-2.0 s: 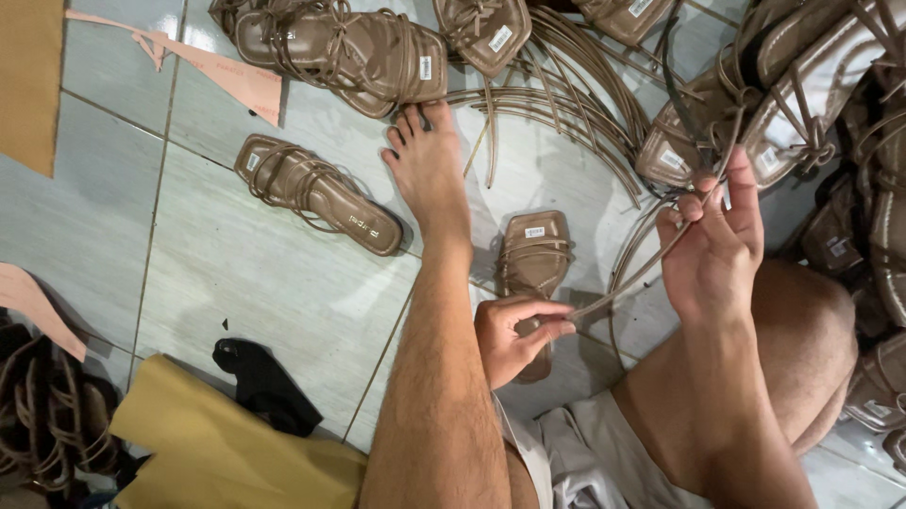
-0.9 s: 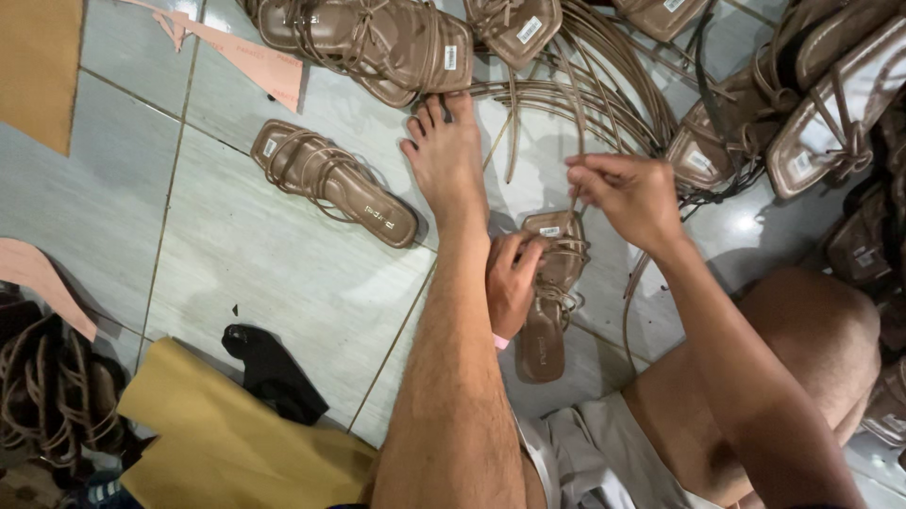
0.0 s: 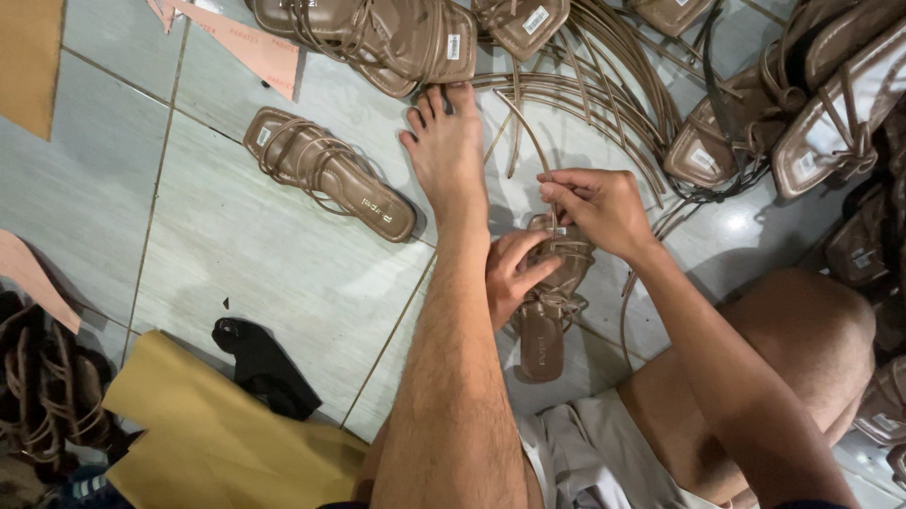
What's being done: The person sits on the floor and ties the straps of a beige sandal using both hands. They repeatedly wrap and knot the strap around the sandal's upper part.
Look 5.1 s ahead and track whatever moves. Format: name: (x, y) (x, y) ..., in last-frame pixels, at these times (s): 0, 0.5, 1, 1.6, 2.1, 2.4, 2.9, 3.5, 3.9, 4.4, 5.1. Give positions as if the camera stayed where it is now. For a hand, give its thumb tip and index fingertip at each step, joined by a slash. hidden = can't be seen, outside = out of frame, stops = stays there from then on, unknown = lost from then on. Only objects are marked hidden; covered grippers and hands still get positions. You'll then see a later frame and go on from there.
beige strappy sandal with bow: (551, 297) (554, 301) (555, 300) (555, 296) (562, 292) (568, 289) (552, 283) (563, 282) (564, 286) (571, 282) (572, 266)
thin beige strap: (549, 187) (553, 189) (553, 190) (559, 200) (587, 233) (596, 243) (615, 242) (591, 258) (591, 262) (581, 263) (562, 259)
left hand: (466, 106)/(447, 87) (469, 104)/(447, 87) (463, 117)/(451, 82) (453, 126)/(446, 82) (454, 125)/(446, 82) (458, 126)/(451, 80) (453, 114)/(449, 79) stops
right hand: (547, 190)/(544, 176) (549, 190)/(548, 176) (550, 195)/(550, 178) (557, 204)/(551, 191) (594, 226)/(584, 218) (609, 257)/(597, 239) (610, 247)/(594, 232) (614, 277)/(599, 262) (656, 333)/(640, 299) (594, 300)/(587, 293) (545, 275)/(541, 276)

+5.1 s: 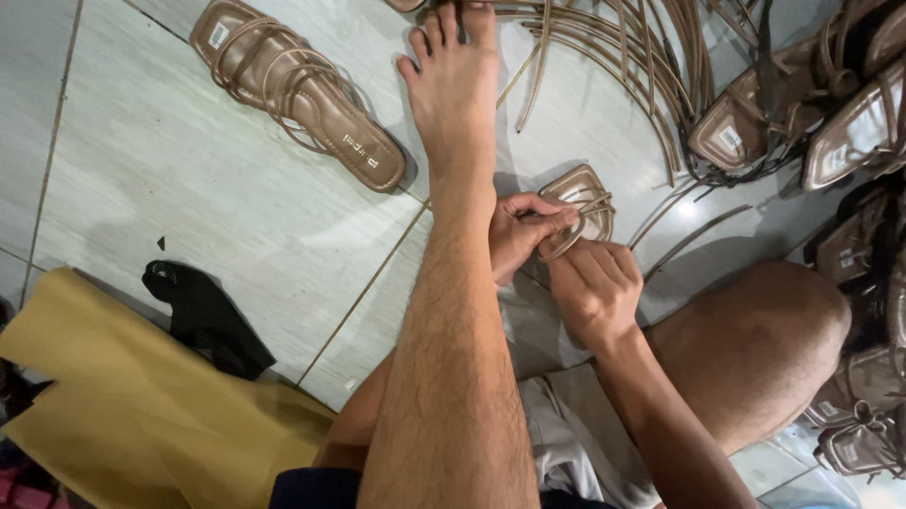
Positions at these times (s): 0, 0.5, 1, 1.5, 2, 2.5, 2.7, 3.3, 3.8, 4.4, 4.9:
beige strappy sandal with bow: (578, 240) (580, 258) (547, 303) (545, 311) (548, 312) (548, 314) (552, 315) (545, 312) (549, 309) stops
thin beige strap: (575, 233) (570, 230) (557, 273) (586, 303) (582, 297) (561, 282) (565, 281) (564, 293) stops
left hand: (467, 52)/(464, 9) (472, 58)/(468, 16) (468, 56)/(467, 14) (474, 74)/(478, 42) (502, 101)/(501, 71) (501, 101)/(500, 66) (489, 91)/(490, 62) (473, 69)/(477, 38) (473, 68)/(476, 47) (479, 61)/(481, 46) (479, 70)/(481, 48)
right hand: (556, 250)/(552, 251) (600, 229)/(601, 206) (577, 269)/(578, 255) (659, 343)/(662, 331) (623, 303)/(622, 279) (575, 280)/(577, 280) (575, 274)/(579, 277) (577, 308)/(583, 295) (584, 325)/(594, 318) (593, 325)/(587, 312) (580, 325)/(578, 306)

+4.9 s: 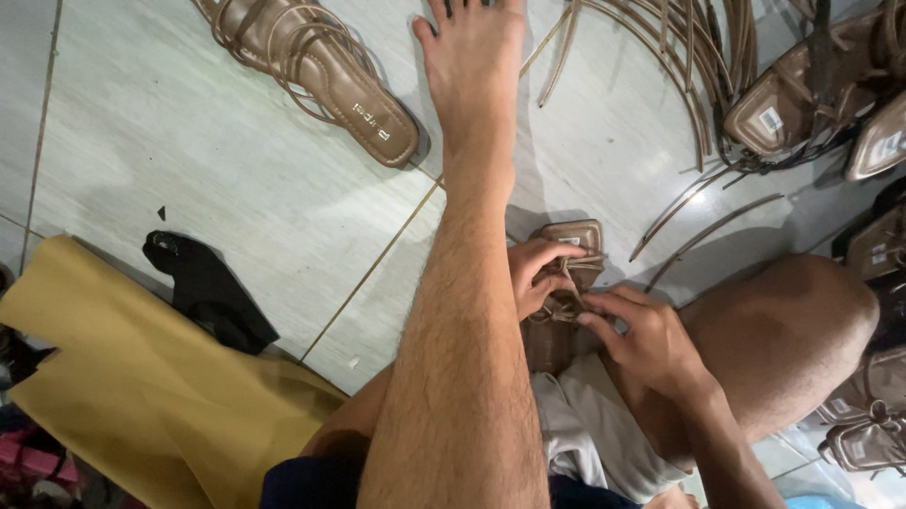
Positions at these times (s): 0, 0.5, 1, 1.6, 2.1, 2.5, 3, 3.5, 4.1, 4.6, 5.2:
thin beige strap: (573, 287) (573, 284) (575, 279) (578, 277) (578, 277) (579, 273) (607, 273) (592, 265) stops
left hand: (493, 40)/(496, 15) (491, 38)/(494, 12) (491, 33)/(491, 5) (495, 37)/(497, 13) (503, 52)/(502, 22) (506, 57)/(504, 25) (503, 51)/(507, 15) (488, 37)/(492, 13) (491, 32)/(493, 2) (494, 34)/(496, 12) (487, 43)/(493, 10)
right hand: (589, 318)/(588, 298) (599, 315)/(592, 304) (601, 312)/(599, 299) (597, 309)/(592, 288) (595, 308)/(591, 286) (596, 297)/(594, 284) (671, 316)/(649, 283) (654, 263)/(673, 224) (607, 266)/(606, 255) stops

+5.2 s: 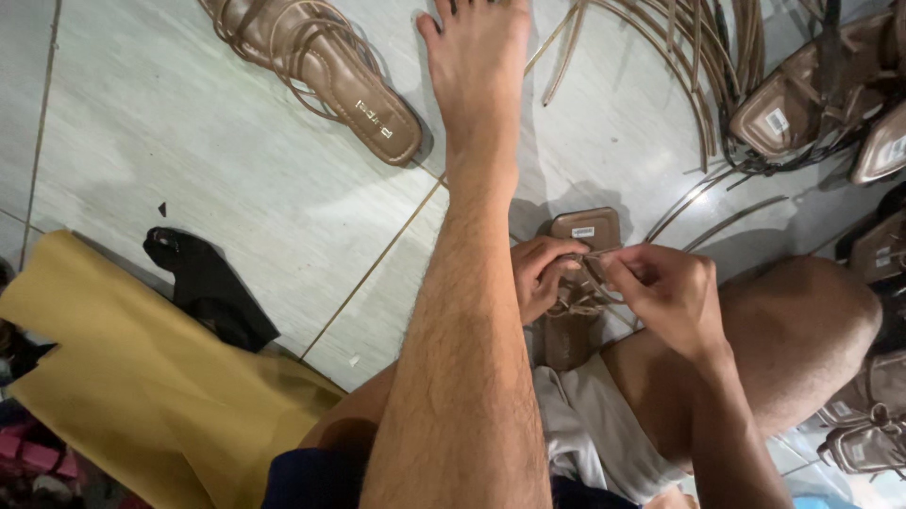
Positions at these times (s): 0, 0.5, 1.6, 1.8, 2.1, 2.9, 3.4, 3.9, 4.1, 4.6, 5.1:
beige strappy sandal with bow: (575, 290) (573, 291) (576, 289) (576, 290) (576, 291) (575, 292) (576, 285) (593, 301) (585, 292) (580, 291) (574, 291)
thin beige strap: (592, 264) (583, 266) (593, 260) (593, 258) (592, 262) (591, 259) (584, 250) (587, 258) (581, 248) (572, 252) (585, 252)
left hand: (492, 39)/(498, 5) (492, 39)/(496, 13) (504, 30)/outside (501, 35)/(502, 7) (513, 52)/(509, 16) (511, 41)/(508, 6) (501, 13)/outside (490, 24)/outside (494, 21)/outside (509, 0)/outside outside
right hand: (615, 261)/(614, 254) (597, 262)/(599, 255) (623, 266)/(618, 255) (621, 264)/(614, 250) (611, 262)/(607, 254) (625, 266)/(613, 251) (597, 282)/(607, 225) (590, 268)/(597, 241) (599, 262)/(610, 235) (602, 266)/(609, 223) (603, 268)/(603, 226)

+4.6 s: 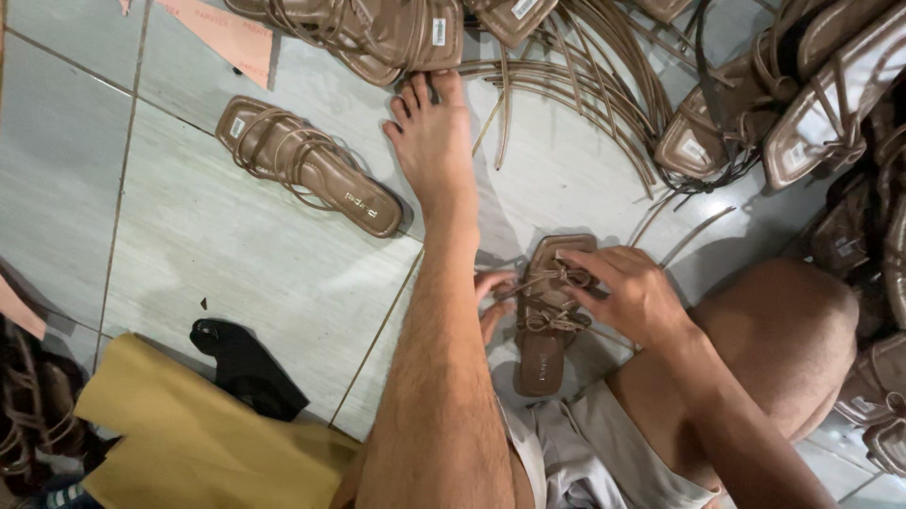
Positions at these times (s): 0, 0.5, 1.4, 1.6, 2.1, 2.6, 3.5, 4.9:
left hand: (451, 91)/(430, 71) (451, 89)/(430, 73) (439, 118)/(434, 70) (439, 115)/(433, 69) (440, 114)/(434, 66) (445, 112)/(435, 65) stops
right hand: (570, 290)/(566, 251) (574, 292)/(566, 255) (558, 286)/(551, 262) (562, 285)/(553, 264) (561, 283)/(557, 260) (560, 284)/(553, 262) (566, 289)/(558, 260) (577, 278)/(568, 270)

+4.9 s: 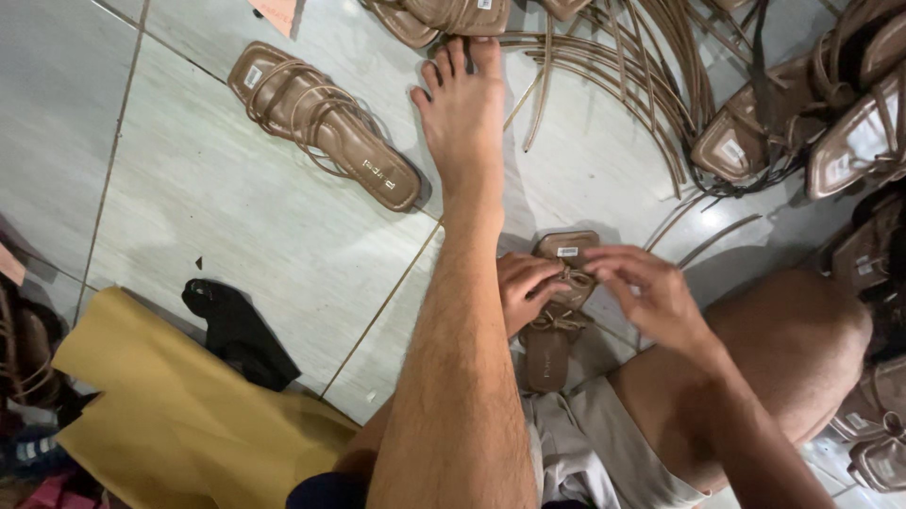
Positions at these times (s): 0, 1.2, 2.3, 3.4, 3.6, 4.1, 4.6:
beige strappy sandal with bow: (555, 311) (542, 316) (547, 315) (533, 322) stops
thin beige strap: (572, 276) (563, 289) (568, 279) (541, 291) (540, 290) (543, 288) (541, 283)
right hand: (596, 274)/(587, 265) (580, 291)/(575, 279) (582, 284)/(566, 265) (565, 301)/(566, 284) (562, 296)/(565, 284) (563, 289)/(561, 275) (556, 278)/(551, 263)

